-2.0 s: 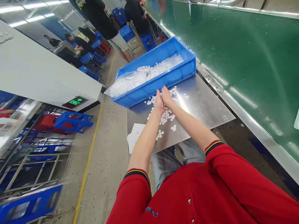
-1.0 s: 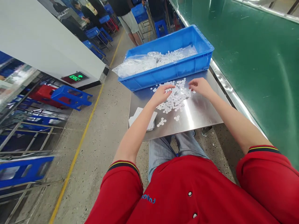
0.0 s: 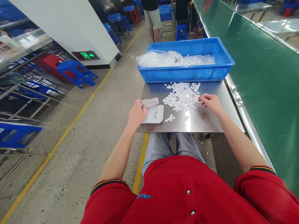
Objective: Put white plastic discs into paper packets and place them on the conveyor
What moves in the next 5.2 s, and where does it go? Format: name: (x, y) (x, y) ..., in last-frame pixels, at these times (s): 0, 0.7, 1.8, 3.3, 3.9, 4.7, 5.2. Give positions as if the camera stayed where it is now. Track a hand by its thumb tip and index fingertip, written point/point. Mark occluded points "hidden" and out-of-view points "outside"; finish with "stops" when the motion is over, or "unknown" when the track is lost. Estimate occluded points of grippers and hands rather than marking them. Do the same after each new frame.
white paper packet: (150, 103) (187, 117) (189, 108) (280, 116) hidden hidden hidden
white paper packet: hidden (148, 114) (148, 114) (151, 111) (169, 115) (259, 104) (259, 104)
left hand: (144, 106)/(145, 104) (179, 118)/(177, 120) (185, 111)/(183, 110) (153, 118)/(155, 118) (167, 120)/(166, 118) (153, 121)/(157, 118) (152, 117)/(152, 117)
right hand: (199, 98)/(199, 101) (184, 104)/(184, 108) (196, 109)/(193, 106) (183, 117)/(183, 117) (180, 115)/(175, 116) (237, 107)/(239, 111) (197, 108)/(197, 109)

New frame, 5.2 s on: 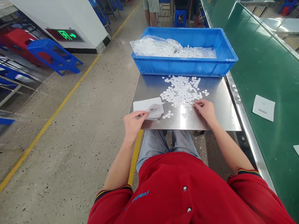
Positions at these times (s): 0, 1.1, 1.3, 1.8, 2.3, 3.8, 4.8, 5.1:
white paper packet: (148, 106) (187, 116) (189, 123) (191, 108) (193, 108) (262, 120) stops
white paper packet: hidden (148, 109) (148, 109) (148, 109) (148, 109) (148, 108) (260, 92) (277, 99)
left hand: (147, 114)/(147, 113) (177, 120)/(174, 121) (182, 121)/(184, 124) (178, 112)/(175, 112) (183, 112)/(180, 111) (149, 118)/(153, 116) (153, 117)/(154, 112) (151, 115)/(153, 113)
right hand: (195, 105)/(195, 106) (190, 105)/(190, 106) (184, 114)/(183, 116) (204, 104)/(200, 104) (196, 110)/(194, 103) (188, 112)/(187, 112) (255, 98)/(251, 98) (219, 97)/(218, 98)

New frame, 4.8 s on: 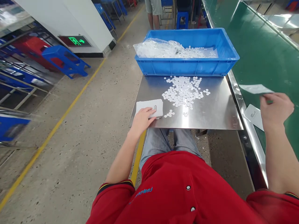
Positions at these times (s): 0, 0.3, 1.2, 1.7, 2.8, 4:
white paper packet: (256, 89) (272, 95) stops
white paper packet: (149, 107) (151, 107) (167, 100) (209, 74) (287, 170) (287, 170)
white paper packet: hidden hidden (143, 107) (143, 107) (148, 105) (277, 79)
left hand: (155, 117)/(156, 111) (153, 114)/(155, 113) (164, 106)/(162, 107) (168, 113)/(165, 101) (148, 113)/(151, 113) (158, 116)/(155, 109)
right hand: (257, 97)/(254, 97) (220, 97)/(220, 97) (179, 98)/(177, 100) (218, 85)/(213, 85) (207, 90)/(207, 90) (277, 86)/(271, 85)

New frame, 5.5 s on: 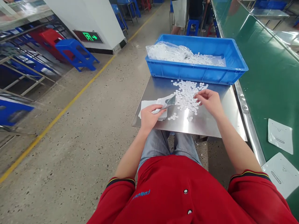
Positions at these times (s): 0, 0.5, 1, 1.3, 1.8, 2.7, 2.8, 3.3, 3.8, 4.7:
white paper packet: (166, 102) (171, 105) (179, 103) (212, 86) (273, 132) stops
white paper packet: (148, 107) (148, 107) (148, 107) (148, 107) (162, 109) (177, 109) (180, 108) (262, 115) stops
white paper packet: hidden hidden hidden hidden hidden (151, 109) (151, 109) (151, 109) (154, 108) (188, 108)
left hand: (165, 109)/(163, 108) (171, 111)/(173, 109) (169, 104)/(169, 105) (176, 108)/(173, 95) (166, 118)/(162, 113) (171, 114)/(169, 114) (173, 112)/(171, 111) (159, 116)/(160, 114) (161, 118)/(160, 119) (183, 114)/(181, 116)
right hand: (195, 97)/(194, 97) (179, 110)/(179, 115) (190, 98)/(187, 101) (212, 94)/(209, 96) (251, 112)/(248, 114) (182, 111)/(177, 108) (183, 111)/(178, 109) (255, 120)/(261, 126) (203, 94)/(203, 94) (189, 100)/(188, 101)

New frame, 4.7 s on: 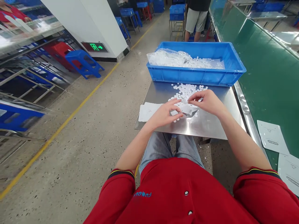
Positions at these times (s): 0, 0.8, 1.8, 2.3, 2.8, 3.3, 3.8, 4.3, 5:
white paper packet: (186, 110) (186, 102) (298, 133) (298, 133) hidden hidden hidden hidden hidden
white paper packet: (149, 111) (149, 111) (149, 111) (149, 111) (157, 113) (176, 119) (271, 97) (255, 130) (255, 130)
left hand: (183, 115)/(181, 118) (187, 107)/(183, 106) (196, 108)/(190, 109) (184, 113)/(187, 114) (154, 123)/(157, 120) (168, 120)/(168, 119) (156, 123)/(158, 117) (156, 119)/(160, 119) (149, 116)/(151, 117)
right hand: (189, 102)/(188, 103) (194, 102)/(188, 103) (192, 109)/(189, 108) (204, 115)/(203, 114) (192, 118)/(190, 119) (181, 116)/(175, 116) (274, 110)/(266, 106) (191, 116)/(190, 115) (184, 112)/(183, 113)

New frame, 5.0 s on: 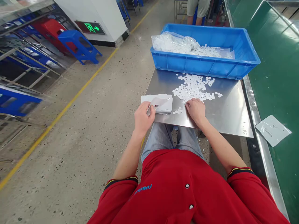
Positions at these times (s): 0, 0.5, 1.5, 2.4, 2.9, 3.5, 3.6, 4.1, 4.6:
white paper packet: (157, 103) (169, 106) outside stops
white paper packet: hidden (154, 101) (154, 101) (157, 100) (172, 100) (291, 97) (289, 109) stops
white paper packet: hidden hidden hidden hidden (158, 99) (158, 99) (158, 99) (162, 96) (163, 78)
left hand: (152, 106)/(154, 108) (165, 108)/(166, 108) (158, 110)/(161, 108) (156, 110)/(159, 109) (169, 107)/(167, 105) (159, 112)/(161, 108) (159, 111)/(162, 109) (159, 109)/(159, 109) (160, 101)/(158, 101)
right hand: (187, 104)/(186, 106) (189, 101)/(188, 103) (253, 110)/(258, 115) (209, 88)/(209, 89) (181, 103)/(177, 103) (271, 106)/(268, 111) (262, 113)/(267, 121) (204, 91)/(202, 90) (209, 86)/(208, 87)

